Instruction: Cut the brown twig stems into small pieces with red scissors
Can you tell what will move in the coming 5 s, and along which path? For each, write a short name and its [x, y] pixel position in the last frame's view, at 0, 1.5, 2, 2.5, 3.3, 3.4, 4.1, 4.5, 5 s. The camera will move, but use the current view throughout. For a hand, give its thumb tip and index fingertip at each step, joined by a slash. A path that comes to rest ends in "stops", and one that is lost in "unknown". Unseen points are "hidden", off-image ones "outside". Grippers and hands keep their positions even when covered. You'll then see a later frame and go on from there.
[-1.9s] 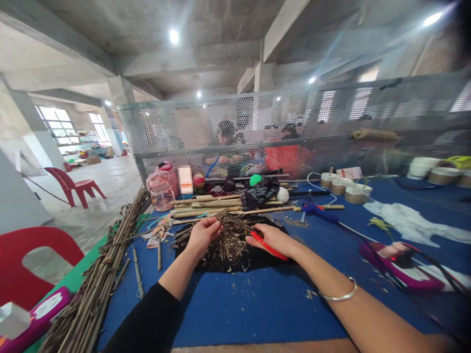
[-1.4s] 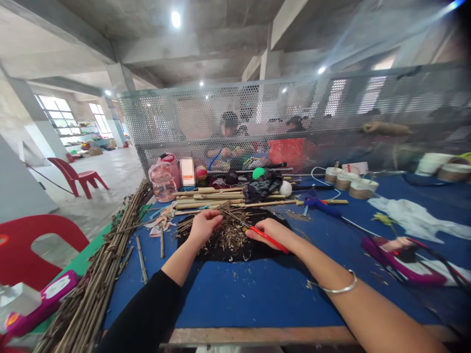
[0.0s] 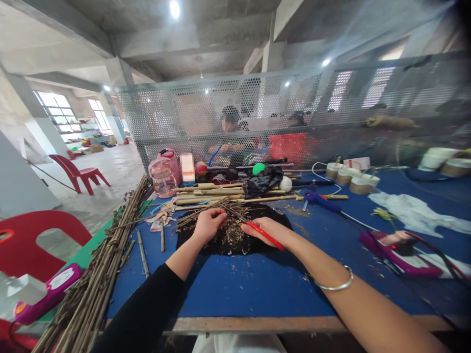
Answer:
red scissors: [257, 229] [252, 233] [253, 231] [252, 232] [252, 232] [252, 228] [248, 215] [266, 205] [257, 183]
small bunch of brown twig stems: [227, 212] [221, 206] [222, 207] [221, 205] [222, 208] [221, 206] [218, 207] [216, 206] [219, 211]
left hand: [228, 214]/[227, 217] [227, 212]/[219, 210] [226, 212]/[220, 212] [224, 211]/[220, 210] [225, 214]/[222, 213] [223, 213]/[222, 212] [210, 216]/[215, 214] [208, 207]/[211, 202] [307, 259]/[297, 247]
right hand: [240, 229]/[258, 238] [238, 233]/[253, 235] [240, 232]/[256, 236] [239, 234]/[250, 229] [240, 232]/[255, 235] [242, 229]/[255, 232] [248, 221]/[251, 221] [259, 215]/[260, 213] [243, 185]/[247, 186]

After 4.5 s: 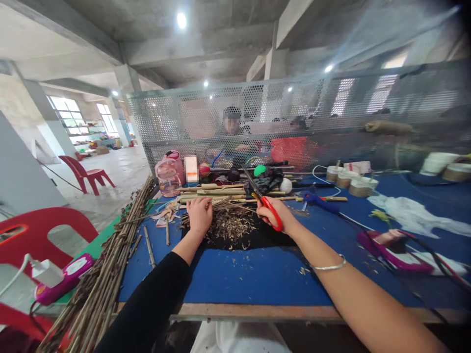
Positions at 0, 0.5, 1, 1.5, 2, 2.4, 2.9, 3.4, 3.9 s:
red scissors: [264, 203] [257, 183] [251, 200] [247, 201] [253, 214] [253, 216] [246, 217] [243, 216] [236, 224]
small bunch of brown twig stems: [218, 204] [221, 209] [221, 209] [232, 215] [234, 224] [235, 231] [232, 227] [228, 223] hidden
left hand: [210, 205]/[213, 201] [300, 249]/[293, 241] [266, 227]/[266, 229] [233, 217]/[232, 223] [227, 220]/[229, 224] [236, 227]/[235, 234] [234, 223]/[233, 232] [230, 224]/[230, 228] unknown
right hand: [258, 213]/[259, 211] [244, 184]/[247, 186] [239, 200]/[244, 201] [240, 211]/[242, 211] [238, 217]/[246, 218] [236, 221]/[245, 217] [233, 221]/[241, 219] [237, 216]/[242, 218] [228, 229]/[236, 225]

